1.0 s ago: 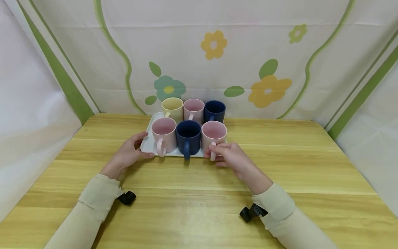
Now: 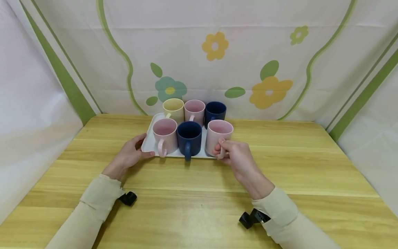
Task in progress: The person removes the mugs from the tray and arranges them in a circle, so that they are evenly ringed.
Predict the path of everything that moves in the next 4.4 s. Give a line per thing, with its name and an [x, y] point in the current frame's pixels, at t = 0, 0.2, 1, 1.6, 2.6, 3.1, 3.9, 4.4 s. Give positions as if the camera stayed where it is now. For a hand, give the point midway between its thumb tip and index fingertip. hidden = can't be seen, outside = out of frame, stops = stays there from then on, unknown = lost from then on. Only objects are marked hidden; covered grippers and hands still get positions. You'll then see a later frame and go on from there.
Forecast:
pink mug: [219, 137] [221, 135] [240, 117] [252, 116] [256, 124] [257, 123] [257, 116] [257, 116]
right hand: [218, 144] [220, 141] [241, 125] [254, 123] [259, 128] [259, 127] [259, 120] [260, 119]

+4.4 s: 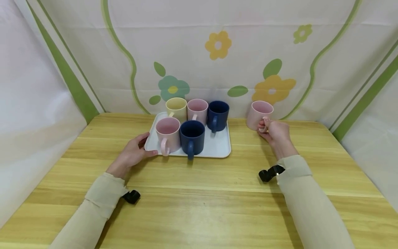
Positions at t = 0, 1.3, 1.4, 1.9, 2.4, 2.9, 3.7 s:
right hand: [263, 118] [260, 118] [252, 121] [210, 142] [193, 151] [184, 151] [190, 146]

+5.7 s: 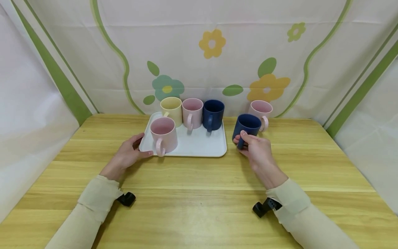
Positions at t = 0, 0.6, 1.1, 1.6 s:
dark blue mug: [247, 130] [245, 126] [243, 122] [240, 120]
right hand: [241, 132] [231, 131] [229, 126] [228, 123]

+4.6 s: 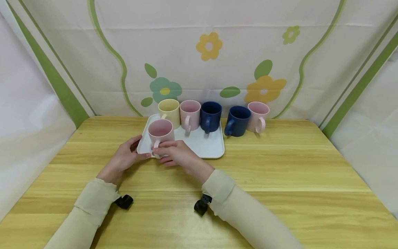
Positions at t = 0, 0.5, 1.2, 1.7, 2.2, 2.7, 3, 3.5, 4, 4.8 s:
pink mug: [161, 136] [162, 137] [171, 138] [184, 135] [197, 136] [220, 137] [234, 138] [256, 139] [273, 140] [281, 134]
right hand: [151, 150] [156, 148] [167, 144] [180, 142] [196, 145] [221, 149] [238, 151] [266, 153] [285, 154] [293, 144]

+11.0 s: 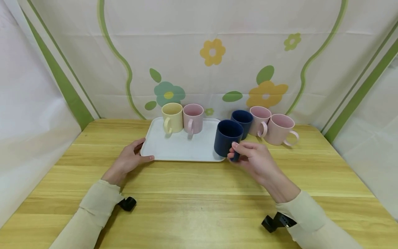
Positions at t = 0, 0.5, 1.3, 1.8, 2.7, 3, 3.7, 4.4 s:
dark blue mug: [228, 138] [252, 142] [278, 146] [281, 146] stops
right hand: [231, 147] [257, 151] [284, 155] [287, 154] [290, 154] [299, 149] [277, 129] [239, 124]

